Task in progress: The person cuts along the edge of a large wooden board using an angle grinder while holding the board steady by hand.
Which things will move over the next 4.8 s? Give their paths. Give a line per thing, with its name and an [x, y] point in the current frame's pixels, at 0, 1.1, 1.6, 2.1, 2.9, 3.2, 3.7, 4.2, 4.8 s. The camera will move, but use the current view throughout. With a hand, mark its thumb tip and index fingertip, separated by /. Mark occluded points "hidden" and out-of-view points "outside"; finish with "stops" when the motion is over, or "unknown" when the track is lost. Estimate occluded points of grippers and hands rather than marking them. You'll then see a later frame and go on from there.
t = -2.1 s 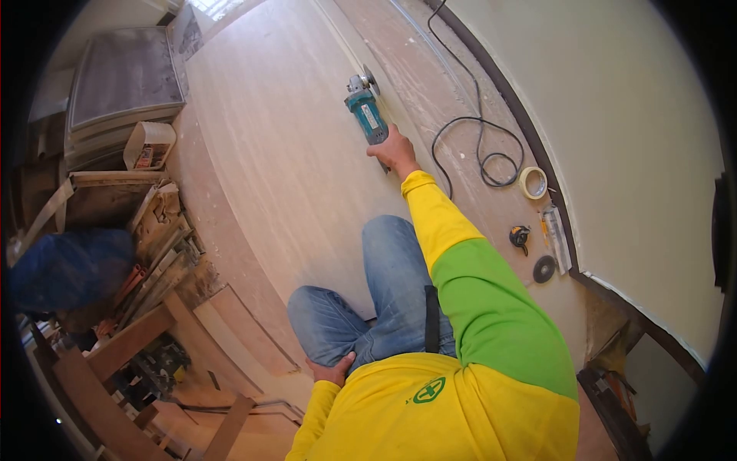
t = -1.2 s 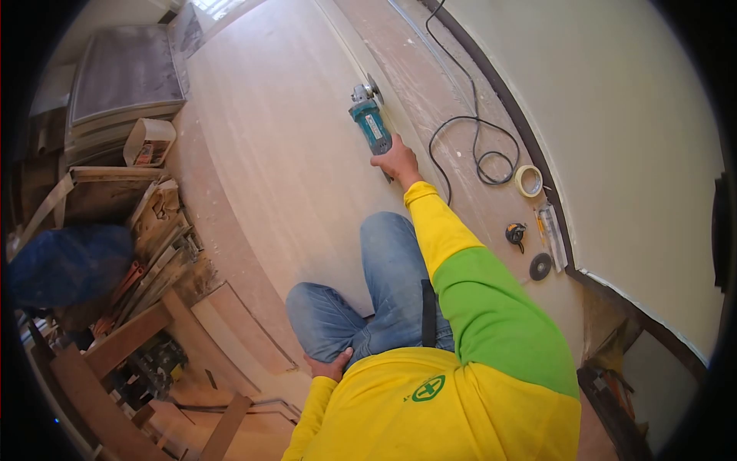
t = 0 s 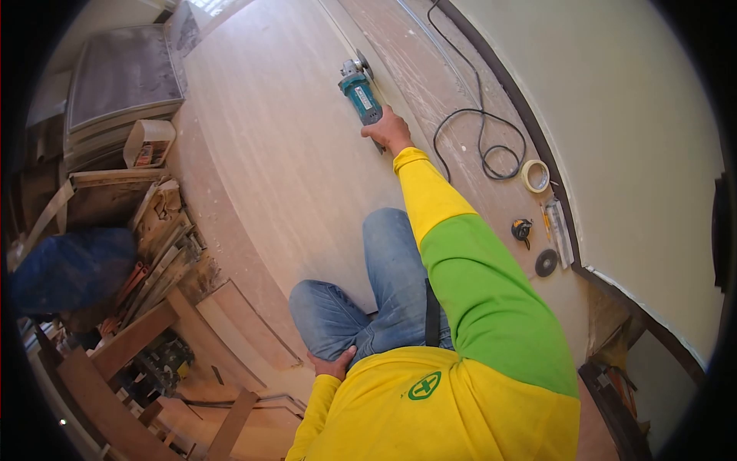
teal angle grinder: [360, 97] [374, 118] [364, 100] [379, 128] [373, 118] [367, 104] [386, 142] [381, 132] [369, 112]
right hand: [365, 132]/[384, 110] [378, 157]/[396, 135] [369, 136]/[387, 115] [384, 169]/[402, 144] [378, 156]/[396, 132] [372, 143]/[389, 121] [391, 183]/[408, 158] [386, 172]/[404, 149] [375, 148]/[393, 125]

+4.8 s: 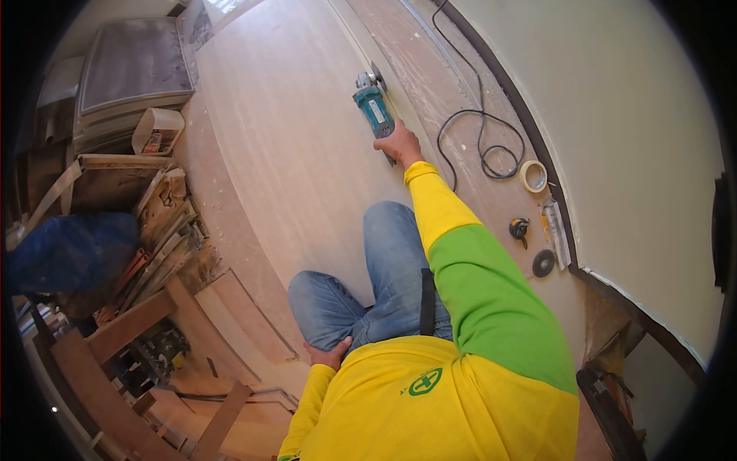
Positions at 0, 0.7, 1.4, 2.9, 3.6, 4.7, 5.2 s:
teal angle grinder: [373, 108] [392, 145] [376, 112] [381, 119] [399, 157] [385, 127] [403, 166]
right hand: [378, 143]/[396, 122] [396, 186]/[414, 161] [380, 148]/[398, 127] [385, 158]/[403, 138] [403, 197]/[420, 173] [390, 164]/[406, 144] [406, 206]/[424, 180]

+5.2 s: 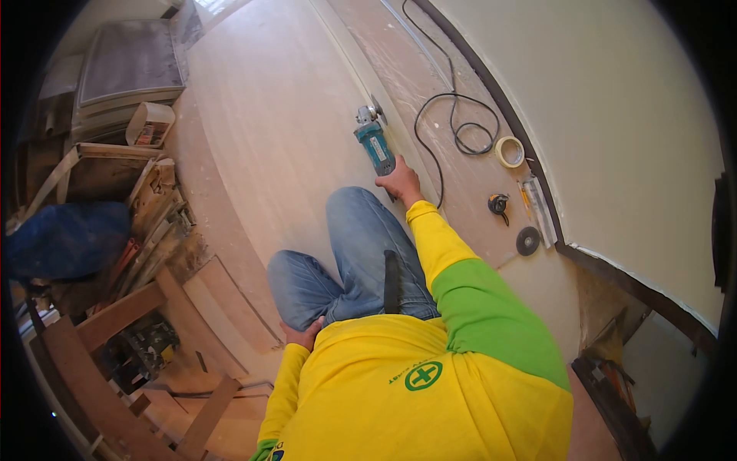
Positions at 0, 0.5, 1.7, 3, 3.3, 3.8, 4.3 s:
teal angle grinder: [374, 143] [377, 149] [375, 146] [364, 123] [376, 147] [371, 137] [369, 133]
right hand: [378, 181]/[396, 157] [381, 186]/[398, 165] [379, 184]/[396, 162] [369, 158]/[385, 138] [380, 186]/[396, 163] [376, 175]/[393, 154] [373, 169]/[389, 148]

